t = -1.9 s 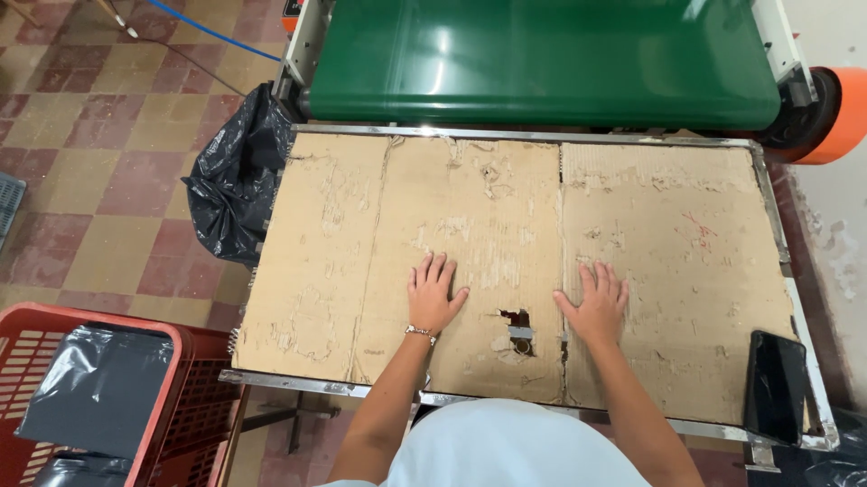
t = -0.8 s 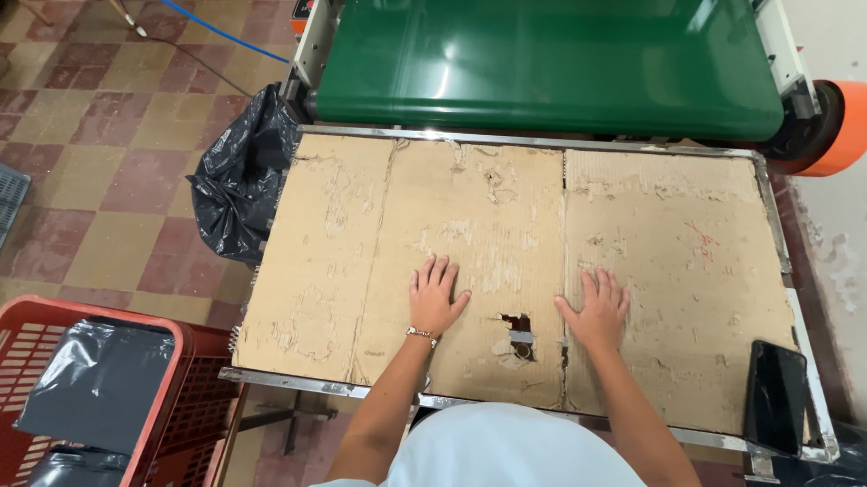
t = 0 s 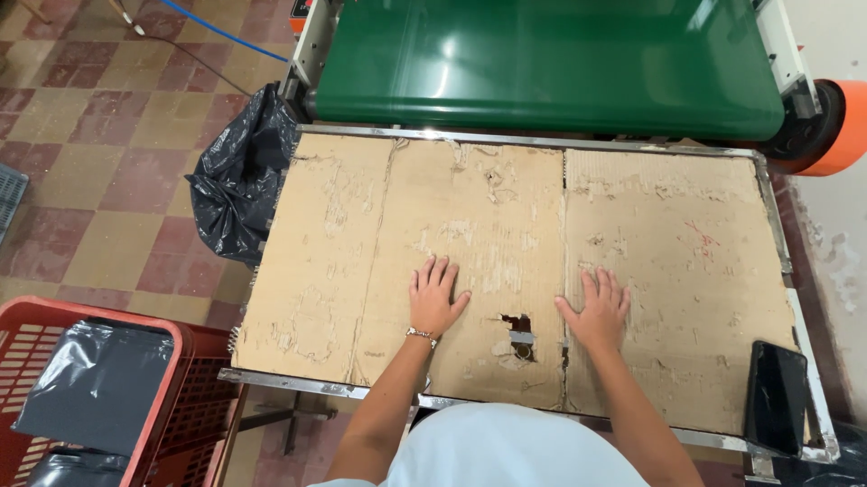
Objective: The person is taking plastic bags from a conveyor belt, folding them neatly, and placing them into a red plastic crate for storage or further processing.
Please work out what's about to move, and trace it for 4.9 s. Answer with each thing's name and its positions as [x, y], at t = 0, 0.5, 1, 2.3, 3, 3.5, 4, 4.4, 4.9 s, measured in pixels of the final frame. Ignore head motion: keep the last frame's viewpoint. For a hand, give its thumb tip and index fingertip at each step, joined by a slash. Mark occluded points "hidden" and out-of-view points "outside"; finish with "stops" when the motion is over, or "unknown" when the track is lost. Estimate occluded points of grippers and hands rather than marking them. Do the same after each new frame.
left hand: [468, 296]/[457, 267] [468, 296]/[458, 267] [468, 296]/[457, 267] [468, 296]/[457, 267] [468, 298]/[458, 271] [427, 335]/[424, 320] [416, 365]/[418, 347] [426, 396]/[430, 378] [394, 383]/[397, 370]
right hand: [558, 297]/[584, 272] [558, 298]/[584, 272] [557, 298]/[584, 273] [557, 297]/[583, 272] [558, 298]/[584, 273] [562, 285]/[578, 265] [501, 288]/[486, 279] [527, 272]/[482, 270] [490, 264]/[482, 270]

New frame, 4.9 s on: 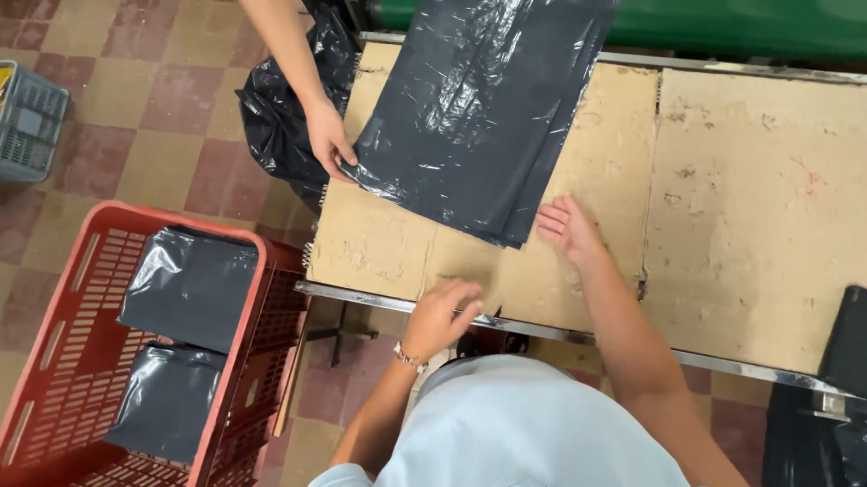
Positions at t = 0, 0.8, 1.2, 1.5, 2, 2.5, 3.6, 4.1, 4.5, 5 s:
stack of black plastic bags: [490, 81] [492, 46] [490, 49] [505, 46] [546, 96] [545, 114] [543, 125] [542, 113] stops
left hand: [480, 303]/[481, 291] [482, 253]/[479, 221] [490, 263]/[491, 245] [438, 215]/[458, 214] [439, 206]/[442, 204] [449, 243]/[444, 221] [466, 241]/[448, 246] [448, 224]/[441, 222] [449, 232]/[430, 223] [448, 228]/[431, 217]
right hand: [568, 193]/[554, 201] [499, 170]/[526, 173] [497, 178]/[518, 168] [524, 173]/[551, 165] [609, 258]/[650, 235] [598, 264]/[617, 262] [621, 265]/[643, 266] [611, 269]/[641, 268] [596, 264]/[638, 264] [592, 257]/[623, 258]

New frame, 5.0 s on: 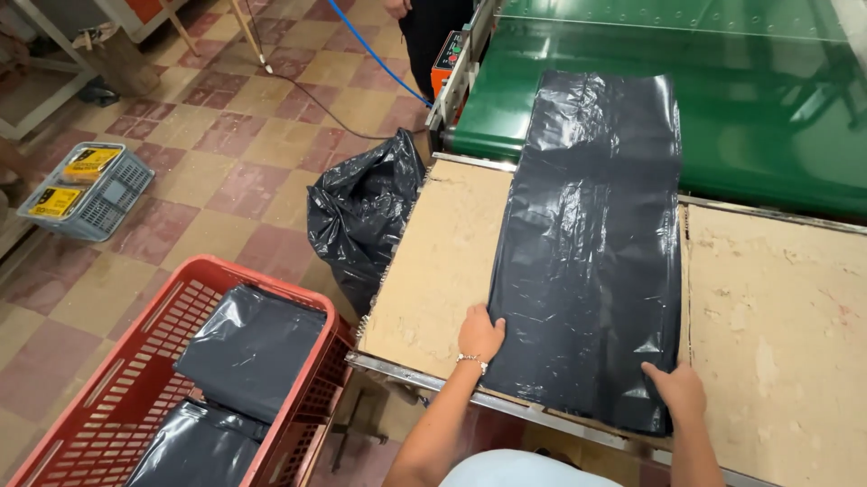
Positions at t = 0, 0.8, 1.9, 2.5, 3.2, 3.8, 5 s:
stack of black plastic bags: [596, 223] [593, 217] [583, 287] [586, 278] [531, 290] [589, 256] [589, 256]
single black plastic bag: hidden hidden hidden hidden [631, 290] outside hidden
left hand: [503, 319]/[486, 307] [501, 375]/[509, 356] [472, 370]/[480, 355] [498, 370]/[489, 373] [554, 341]/[576, 301] [674, 387]/[698, 381] unknown
right hand: [642, 363]/[672, 368] [672, 351]/[703, 318] [573, 437]/[583, 412] [529, 421]/[540, 387] [608, 405]/[601, 402] outside unknown

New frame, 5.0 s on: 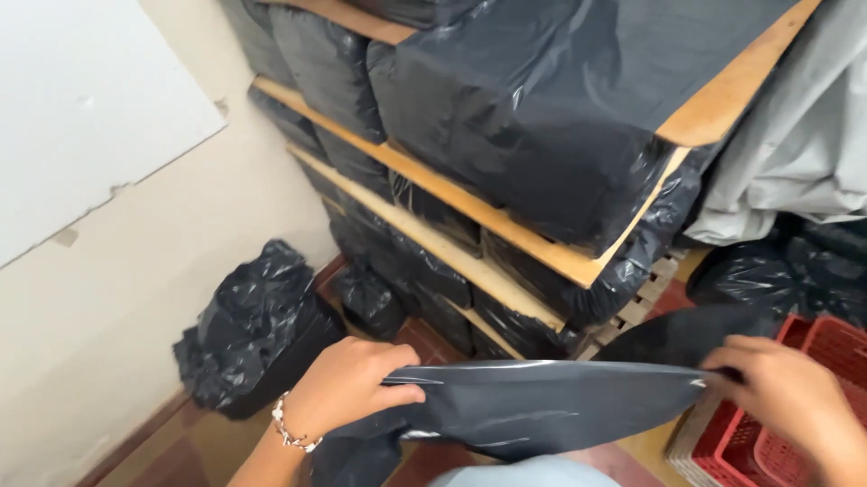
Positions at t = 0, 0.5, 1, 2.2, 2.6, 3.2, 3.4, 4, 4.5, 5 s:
single black plastic bag: [535, 406] [625, 268] [625, 78] [466, 172] hidden hidden hidden hidden hidden hidden
left hand: [420, 393]/[402, 376] [416, 189]/[424, 183] outside [421, 382]/[399, 347] outside outside outside outside outside unknown

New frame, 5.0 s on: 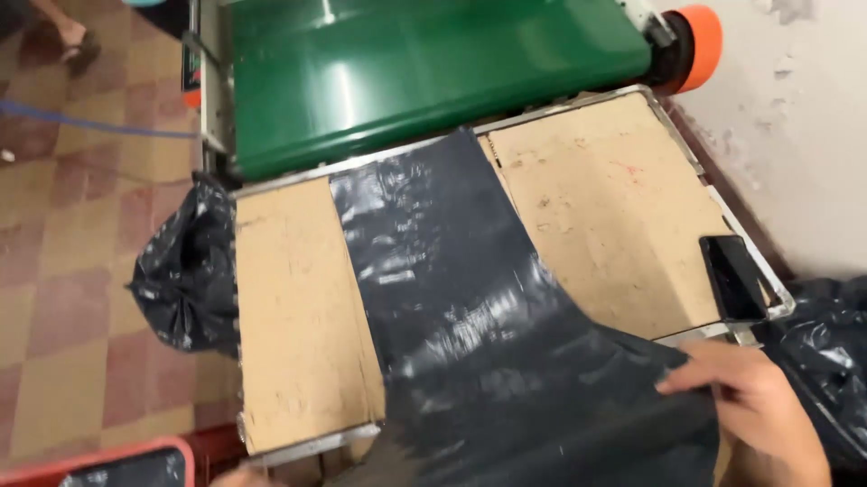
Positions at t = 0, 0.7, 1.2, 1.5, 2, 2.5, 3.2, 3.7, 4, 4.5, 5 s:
stack of black plastic bags: [474, 331] [454, 264] [458, 264] [454, 262] [465, 281] [467, 298] [465, 296] [467, 296] [494, 318] [511, 296] [509, 307]
left hand: [317, 458]/[322, 441] [354, 221]/[343, 223] [413, 223]/[401, 198] [459, 243]/[445, 218] [341, 239]/[390, 238] [373, 279]/[367, 269] [443, 305]/[414, 272] [438, 375]/[431, 376] [454, 318]/[467, 308] [455, 277]/[443, 289] [477, 275]/[471, 271]
right hand: [684, 382]/[664, 387] [485, 181]/[494, 180] [478, 176]/[492, 154] [468, 169]/[481, 153] [502, 220]/[496, 206] [544, 287]/[540, 293] [456, 276]/[454, 242] [459, 391]/[435, 344] [511, 388]/[500, 365] [553, 326]/[534, 336] [565, 312]/[579, 269]

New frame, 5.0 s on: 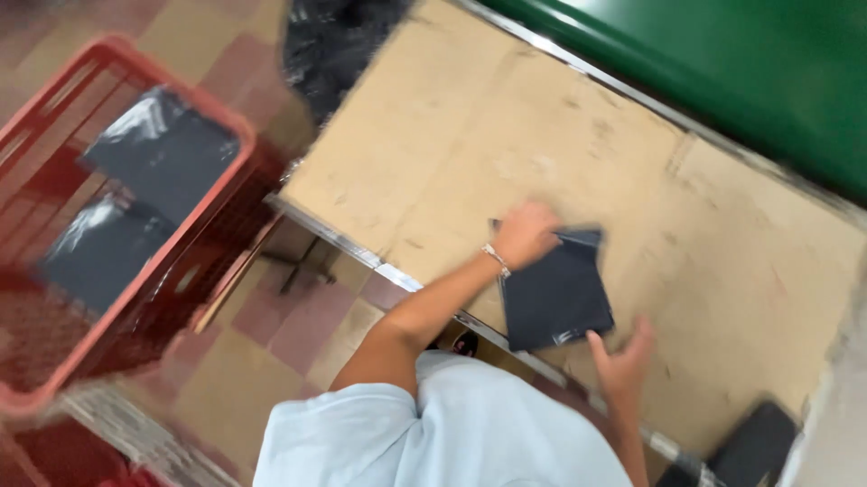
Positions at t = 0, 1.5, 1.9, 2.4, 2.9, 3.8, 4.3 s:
stack of black plastic bags: [553, 287] [72, 283] [64, 281] [87, 275] [49, 285] [52, 273] hidden
left hand: [558, 239]/[557, 232] [85, 238]/[72, 233] [72, 234]/[79, 242] [86, 232]/[80, 238] [85, 231]/[79, 240] [376, 397]/[389, 360] [443, 329]/[455, 290]
right hand: [593, 333]/[641, 316] [168, 273]/[135, 248] [128, 347]/[138, 344] [156, 333]/[161, 338] [68, 332]/[73, 330] [435, 390]/[429, 378] [576, 355]/[585, 342]

